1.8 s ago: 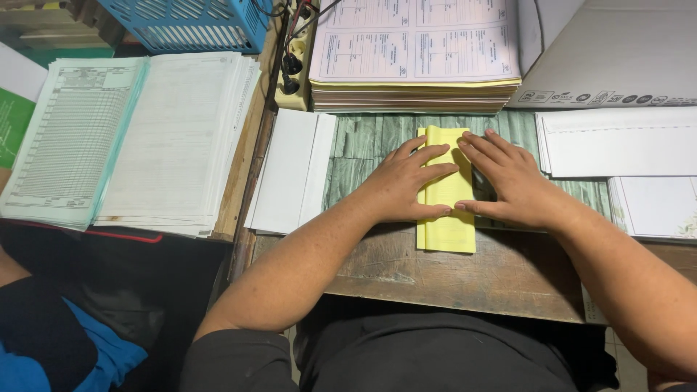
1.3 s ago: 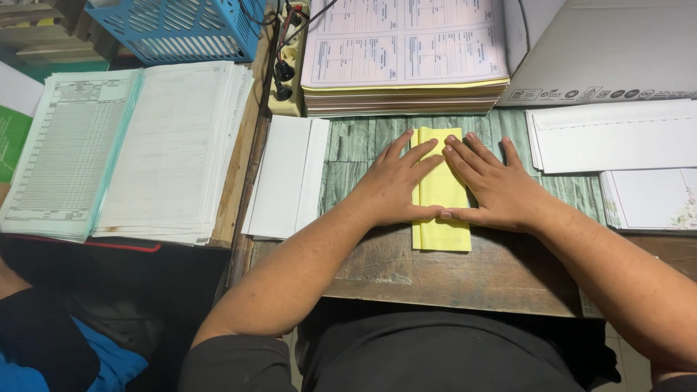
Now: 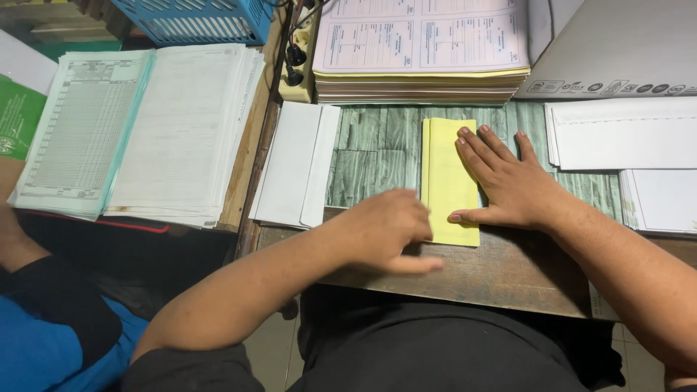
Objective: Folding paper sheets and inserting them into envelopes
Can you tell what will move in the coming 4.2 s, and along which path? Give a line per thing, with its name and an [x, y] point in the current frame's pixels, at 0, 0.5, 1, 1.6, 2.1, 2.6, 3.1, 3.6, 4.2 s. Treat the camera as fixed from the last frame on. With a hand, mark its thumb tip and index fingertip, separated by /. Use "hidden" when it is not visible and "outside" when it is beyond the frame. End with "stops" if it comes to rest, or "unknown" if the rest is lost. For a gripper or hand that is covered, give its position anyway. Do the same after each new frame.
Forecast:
folded yellow paper sheet: [451, 182] [449, 182] [449, 182] [455, 194] [477, 201] [483, 209] stops
white envelope: [634, 134] [634, 134] [634, 134] [634, 134] [634, 134] [642, 138] [640, 139] [631, 136] [652, 146]
left hand: [439, 273]/[422, 246] [454, 200]/[433, 142] [459, 303]/[422, 268] [464, 232]/[443, 168] [467, 248]/[472, 182] [469, 255]/[480, 190] stops
right hand: [449, 221]/[457, 143] [449, 220]/[457, 143] [451, 219]/[455, 139] [484, 166]/[484, 142] [613, 126]/[610, 99] [640, 138]/[625, 118] [597, 132]/[596, 116] [622, 136]/[629, 106] [645, 133]/[656, 117]

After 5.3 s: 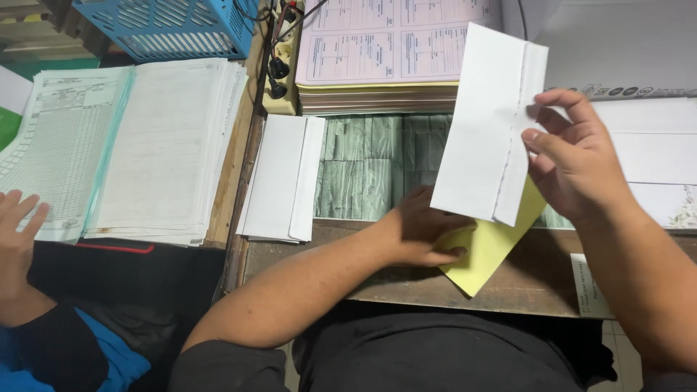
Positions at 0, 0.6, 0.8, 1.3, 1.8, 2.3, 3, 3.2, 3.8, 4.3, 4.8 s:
folded yellow paper sheet: [499, 228] [498, 229] [498, 229] [498, 229] [498, 229] [498, 229] [498, 229] [498, 229] [503, 226] [525, 238] [490, 206]
white envelope: [490, 125] [450, 160] [441, 164] [443, 165] [443, 166] [445, 171] [447, 168] [444, 168] [427, 174] [430, 174] [420, 166]
left hand: [465, 254]/[467, 226] [406, 155]/[424, 143] [425, 163]/[427, 137] [438, 176]/[444, 150] [421, 173]/[398, 115] [451, 203]/[402, 116] [445, 191]/[405, 111] [439, 192]/[404, 109] [419, 189]/[392, 107] [425, 184]/[395, 107] [420, 171]/[373, 103]
right hand: [530, 135]/[544, 98] [476, 176]/[488, 144] [471, 179]/[480, 125] [453, 189]/[495, 116] [463, 178]/[480, 131] [449, 191]/[447, 170] [453, 188]/[447, 162] [453, 185]/[448, 166] [482, 217]/[457, 196] [510, 229]/[488, 208] [511, 186]/[506, 166]

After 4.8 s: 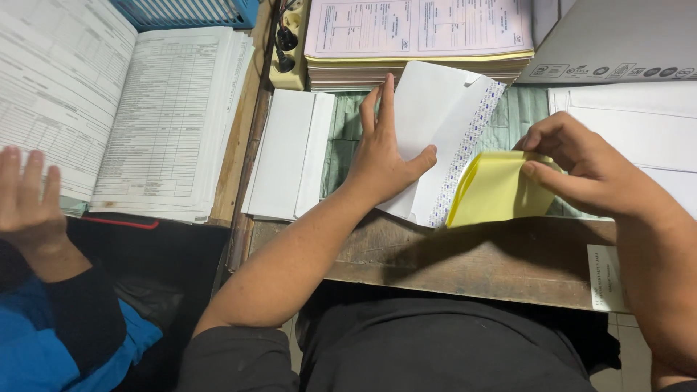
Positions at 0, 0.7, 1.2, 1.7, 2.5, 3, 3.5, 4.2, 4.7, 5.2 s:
folded yellow paper sheet: [506, 189] [574, 144] [539, 145] [511, 137] [486, 157] [478, 157] [477, 158] hidden hidden hidden
white envelope: [436, 144] [433, 144] [430, 144] [426, 136] [431, 141] [434, 151] [446, 152] [453, 155] [448, 153] [436, 156]
left hand: [434, 150]/[388, 75] [442, 153]/[387, 81] [440, 151]/[383, 79] [438, 148]/[375, 76] [449, 160]/[388, 75] [415, 135]/[400, 93] [423, 139]/[416, 99] [438, 152]/[427, 108] [437, 153]/[414, 106] [436, 150]/[404, 102]
right hand: [531, 168]/[527, 147] [602, 177]/[504, 98] [551, 139]/[514, 122] [501, 156]/[495, 135] [481, 172]/[472, 158] [499, 153]/[488, 146] [486, 165]/[475, 156] [478, 167]/[472, 152] [513, 128]/[516, 110] [502, 146]/[469, 155]

